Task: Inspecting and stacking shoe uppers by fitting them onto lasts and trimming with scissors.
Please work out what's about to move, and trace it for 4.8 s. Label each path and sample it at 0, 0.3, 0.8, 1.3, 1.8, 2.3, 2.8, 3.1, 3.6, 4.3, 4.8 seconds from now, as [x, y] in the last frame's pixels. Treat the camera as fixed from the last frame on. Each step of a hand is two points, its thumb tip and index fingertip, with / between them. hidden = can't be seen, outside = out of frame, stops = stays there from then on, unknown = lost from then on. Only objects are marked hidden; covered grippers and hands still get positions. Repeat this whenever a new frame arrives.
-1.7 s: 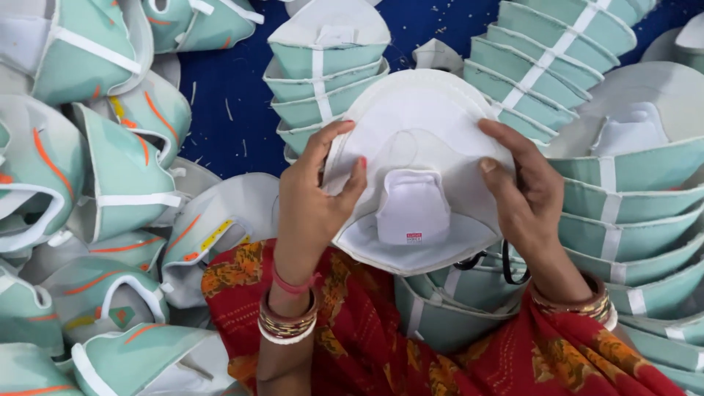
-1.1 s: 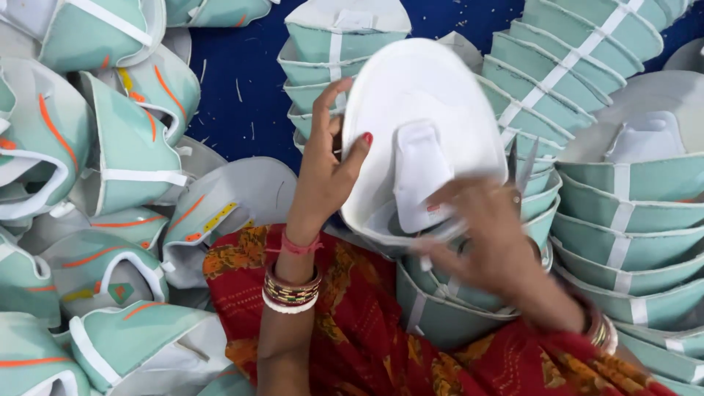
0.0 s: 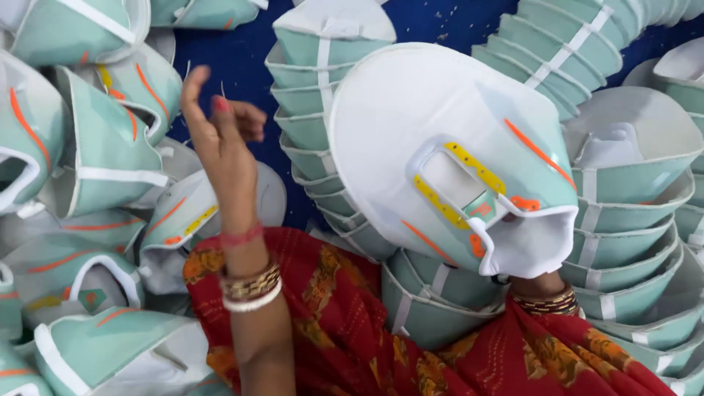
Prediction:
mint and white shoe upper: [453, 160] [435, 177] [402, 209] [445, 154] [416, 184] [436, 173] [484, 145] [439, 143] [359, 1] [345, 24] [329, 50]
mint and white shoe upper: [108, 145] [108, 145] [108, 145] [108, 145] [108, 145] [108, 145] [108, 145] [108, 145] [83, 159] [290, 92] [367, 144]
left hand: [217, 96]/[208, 70] [377, 154]/[333, 84] [382, 180]/[366, 114] [378, 168]/[389, 146] [404, 187]/[378, 138] [364, 162]/[330, 103] [376, 176]/[383, 139] [364, 156]/[367, 145] [155, 180]/[64, 177] [296, 173]/[285, 118] [327, 148]/[319, 118]
right hand: [514, 233]/[485, 196] [528, 193]/[486, 165] [437, 194]/[435, 177] [507, 146]/[496, 134] [445, 183]/[449, 169] [498, 167]/[482, 157] [584, 161]/[523, 124] [397, 279]/[389, 237] [342, 48]/[343, 45] [470, 73]/[403, 77] [449, 167]/[442, 140]

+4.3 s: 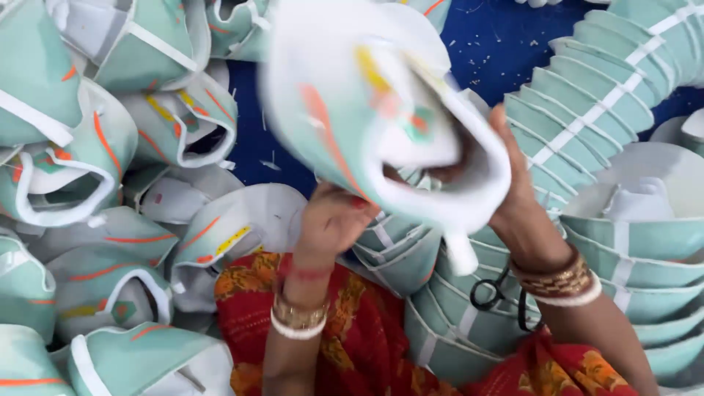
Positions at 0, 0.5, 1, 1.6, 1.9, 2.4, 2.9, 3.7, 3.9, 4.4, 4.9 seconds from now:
mint and white shoe upper: [392, 56] [384, 78] stops
mint and white shoe upper: [385, 121] [415, 167] [431, 218] [412, 205] [408, 205] [412, 216] [412, 214] [423, 211] [427, 211] [420, 218] [421, 218]
left hand: [338, 188]/[334, 138] [365, 168]/[358, 140] [393, 214]/[399, 179] [403, 205]/[375, 162] [386, 171]/[372, 161] [380, 171]/[383, 161] [384, 182]/[389, 161] [402, 197]/[396, 161] [397, 196]/[395, 153] [403, 193]/[400, 166] [381, 178]/[385, 163]
right hand: [506, 110]/[441, 109] [477, 194]/[470, 169] [512, 108]/[511, 115] [428, 208]/[458, 144] [448, 181]/[464, 150] [464, 186]/[468, 176] [451, 180]/[455, 161] [456, 182]/[458, 151] [441, 183]/[460, 160] [517, 130]/[500, 141] [477, 139]/[467, 142]

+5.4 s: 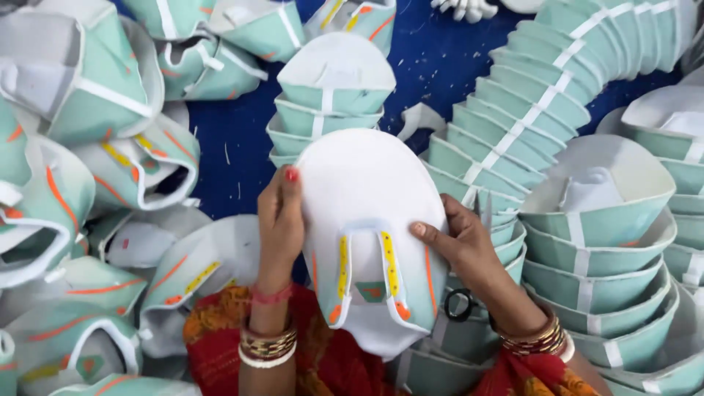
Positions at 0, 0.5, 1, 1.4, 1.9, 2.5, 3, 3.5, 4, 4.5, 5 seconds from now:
mint and white shoe upper: [372, 240] [378, 199] [368, 209] [392, 189] [343, 184] [332, 180] [341, 209] [344, 208] [291, 73] [341, 60] [329, 43]
mint and white shoe upper: [200, 275] [200, 275] [200, 275] [200, 275] [200, 275] [200, 275] [200, 275] [200, 275] [200, 275] [225, 281] [293, 272]
left hand: [302, 171]/[316, 165] [330, 182]/[319, 164] [325, 191]/[318, 181] [312, 190]/[327, 196] [328, 225]/[332, 197] [269, 178]/[302, 171] [286, 195]/[300, 174] [280, 189]/[287, 166] [180, 202]/[185, 179] [231, 258]/[208, 248] [217, 286]/[210, 252]
right hand: [414, 231]/[415, 205] [419, 189]/[430, 174] [439, 174]/[426, 167] [481, 158]/[452, 154] [362, 303]/[333, 231] [369, 283]/[352, 270] [417, 174]/[409, 132] [411, 177]/[416, 157] [344, 194]/[334, 191] [332, 112]/[336, 95] [391, 281]/[384, 171]

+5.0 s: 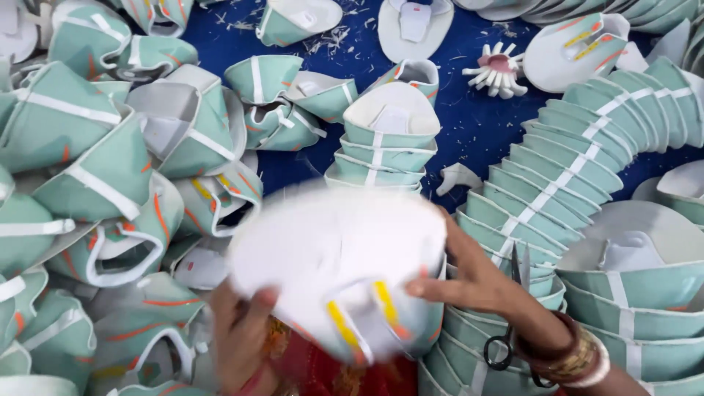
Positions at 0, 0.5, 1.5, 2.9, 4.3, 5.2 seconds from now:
mint and white shoe upper: [339, 270] [414, 228] [413, 253] [479, 175] [385, 238] [395, 219]
left hand: [269, 288]/[265, 263] [343, 233]/[314, 189] [264, 205]/[264, 196] [308, 220]/[316, 217] [360, 226]/[352, 193] [313, 200]/[313, 179]
right hand: [412, 295]/[410, 205] [488, 228]/[477, 206] [469, 247]/[460, 228] [549, 185]/[522, 168] [436, 229]/[440, 193] [432, 254]/[434, 253]

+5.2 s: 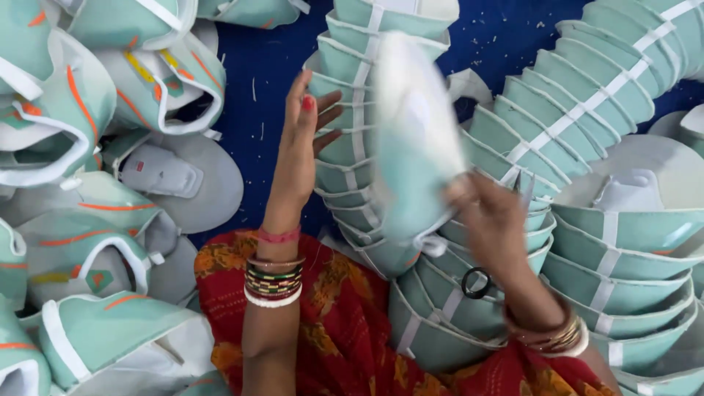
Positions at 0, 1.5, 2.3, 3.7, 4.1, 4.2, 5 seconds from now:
mint and white shoe upper: [418, 143] [440, 169] [433, 180] outside outside [683, 136] [437, 195]
left hand: [306, 102]/[308, 71] [416, 168]/[380, 107] [390, 172]/[389, 135] [218, 111]/[190, 87] [187, 124]/[151, 101] [253, 114]/[220, 75] [393, 181]/[388, 112]
right hand: [453, 191]/[454, 188] [471, 171]/[480, 146] [466, 184]/[477, 145] outside [641, 194]/[632, 166] [585, 213]/[563, 177] [493, 163]/[516, 121]

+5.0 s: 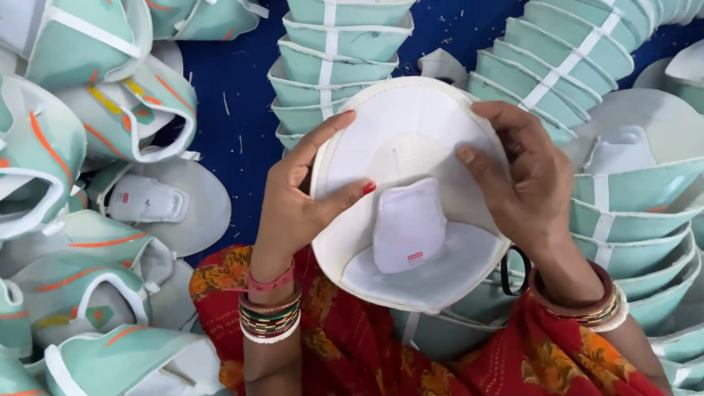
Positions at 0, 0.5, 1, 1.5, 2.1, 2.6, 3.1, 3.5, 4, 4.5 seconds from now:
mint and white shoe upper: [411, 196] [367, 168] [360, 3] outside hidden hidden hidden hidden hidden hidden
mint and white shoe upper: [134, 110] [134, 110] [144, 134] [156, 113] [395, 139] [387, 142] [409, 146] [424, 144] [439, 131] [402, 147]
left hand: [369, 185]/[353, 118] [291, 155]/[266, 113] [196, 166]/[129, 175] [175, 158]/[151, 159] [341, 187]/[311, 122] [324, 169]/[321, 138] [337, 163]/[338, 119] [355, 167]/[345, 118] [345, 206]/[344, 137] [325, 176]/[336, 159]
right hand: [466, 153]/[482, 110] [405, 281]/[384, 256] [355, 31]/[361, 32] [344, 119]/[345, 99] [472, 192]/[456, 155] [467, 192]/[454, 152] [497, 156]/[469, 145] [511, 151]/[480, 132] [529, 181]/[502, 144] [402, 239]/[404, 205]

